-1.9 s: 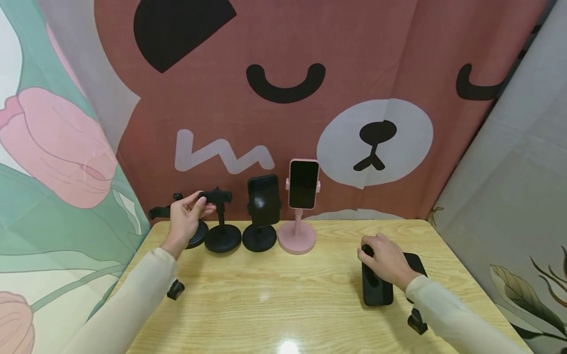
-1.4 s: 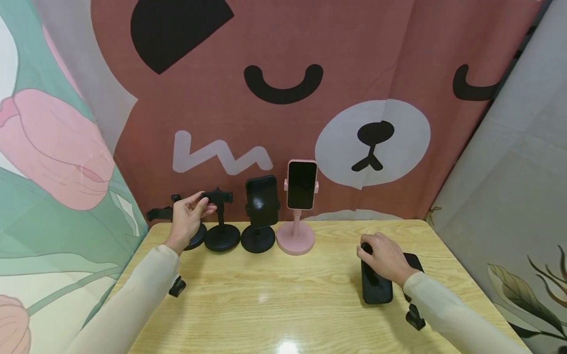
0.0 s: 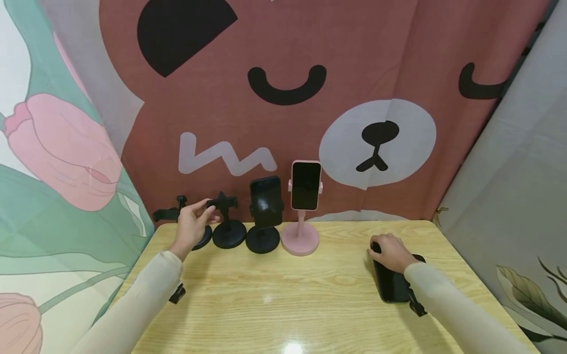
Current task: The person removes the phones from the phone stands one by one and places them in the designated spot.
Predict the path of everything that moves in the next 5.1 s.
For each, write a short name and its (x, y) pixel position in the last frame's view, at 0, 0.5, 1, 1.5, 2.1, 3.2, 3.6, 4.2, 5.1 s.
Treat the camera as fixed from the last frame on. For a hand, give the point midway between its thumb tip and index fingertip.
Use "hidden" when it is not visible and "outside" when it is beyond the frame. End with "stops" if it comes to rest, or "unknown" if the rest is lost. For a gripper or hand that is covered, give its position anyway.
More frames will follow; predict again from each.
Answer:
black smartphone: (390, 274) (396, 281) stops
left hand: (216, 202) (215, 202) (215, 203) (213, 204) (211, 210) (222, 225) (228, 228) (237, 227) (245, 220)
right hand: (371, 250) (372, 260) (373, 264) (373, 264) (372, 263) (361, 238) (345, 241) (323, 240) (306, 223)

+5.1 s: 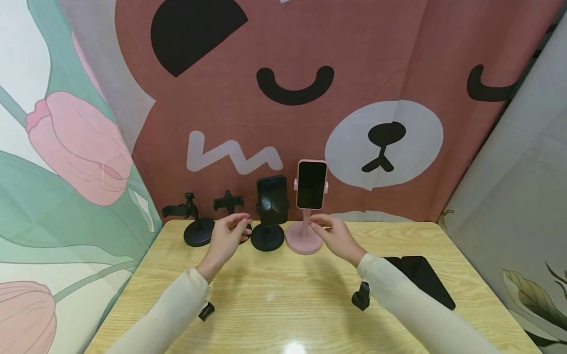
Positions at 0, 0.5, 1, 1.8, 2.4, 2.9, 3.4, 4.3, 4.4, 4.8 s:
black smartphone: (273, 201) (273, 201) (273, 201) (272, 200) (271, 201) (270, 201) (274, 204) (289, 223) (292, 225) (301, 232)
black round-base phone stand: (268, 231) (268, 231) (268, 231) (268, 231) (267, 233) (267, 238) (270, 242) (283, 260) (285, 263) (292, 269)
left hand: (251, 218) (256, 212) (259, 207) (261, 205) (259, 205) (257, 204) (261, 208) (277, 230) (279, 231) (289, 238)
right hand: (312, 221) (301, 213) (294, 204) (290, 201) (288, 202) (288, 202) (293, 205) (309, 225) (311, 227) (321, 235)

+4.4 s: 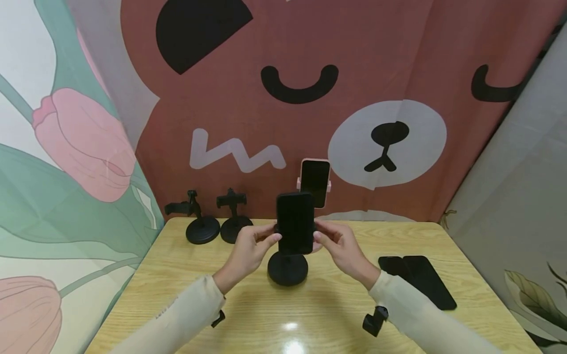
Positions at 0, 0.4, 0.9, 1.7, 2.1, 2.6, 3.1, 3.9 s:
black smartphone: (295, 223) (304, 231) (308, 236) (310, 243) stops
black round-base phone stand: (288, 261) (295, 267) (298, 271) stops
left hand: (282, 230) (292, 236) (294, 241) (298, 249) stops
right hand: (314, 226) (324, 233) (328, 240) (328, 247) (327, 248) (331, 242) (334, 225) (320, 226)

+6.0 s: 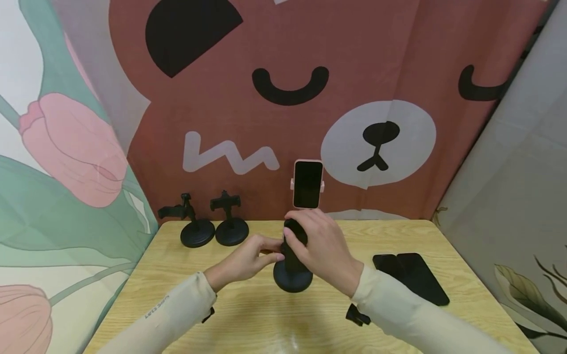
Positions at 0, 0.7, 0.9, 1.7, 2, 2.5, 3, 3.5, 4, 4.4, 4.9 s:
right hand: (286, 226) (286, 223) (288, 222) (291, 222) (292, 222) (293, 221) (294, 222) (295, 222) stops

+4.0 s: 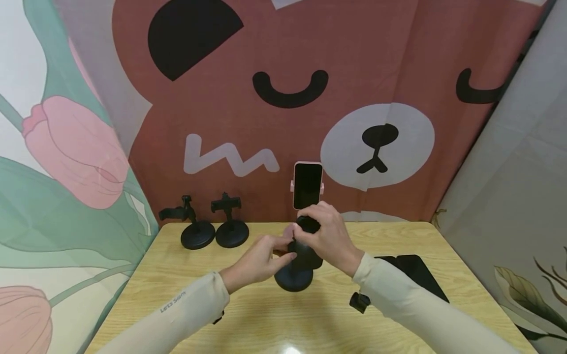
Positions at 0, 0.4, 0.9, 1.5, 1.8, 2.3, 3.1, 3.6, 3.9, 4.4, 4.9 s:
right hand: (297, 223) (298, 224) (299, 225) (302, 227) (299, 227) (298, 226) (299, 227) (301, 229) (305, 231) (307, 233) (308, 235)

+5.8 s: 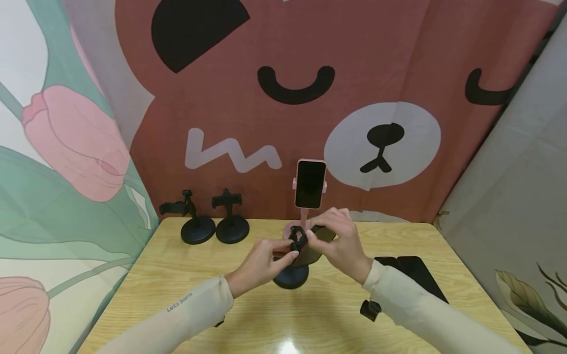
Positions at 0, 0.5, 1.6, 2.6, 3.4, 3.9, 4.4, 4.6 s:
right hand: (309, 231) (304, 226) (299, 227) (298, 227) (302, 228) (308, 233) (312, 237) (312, 238)

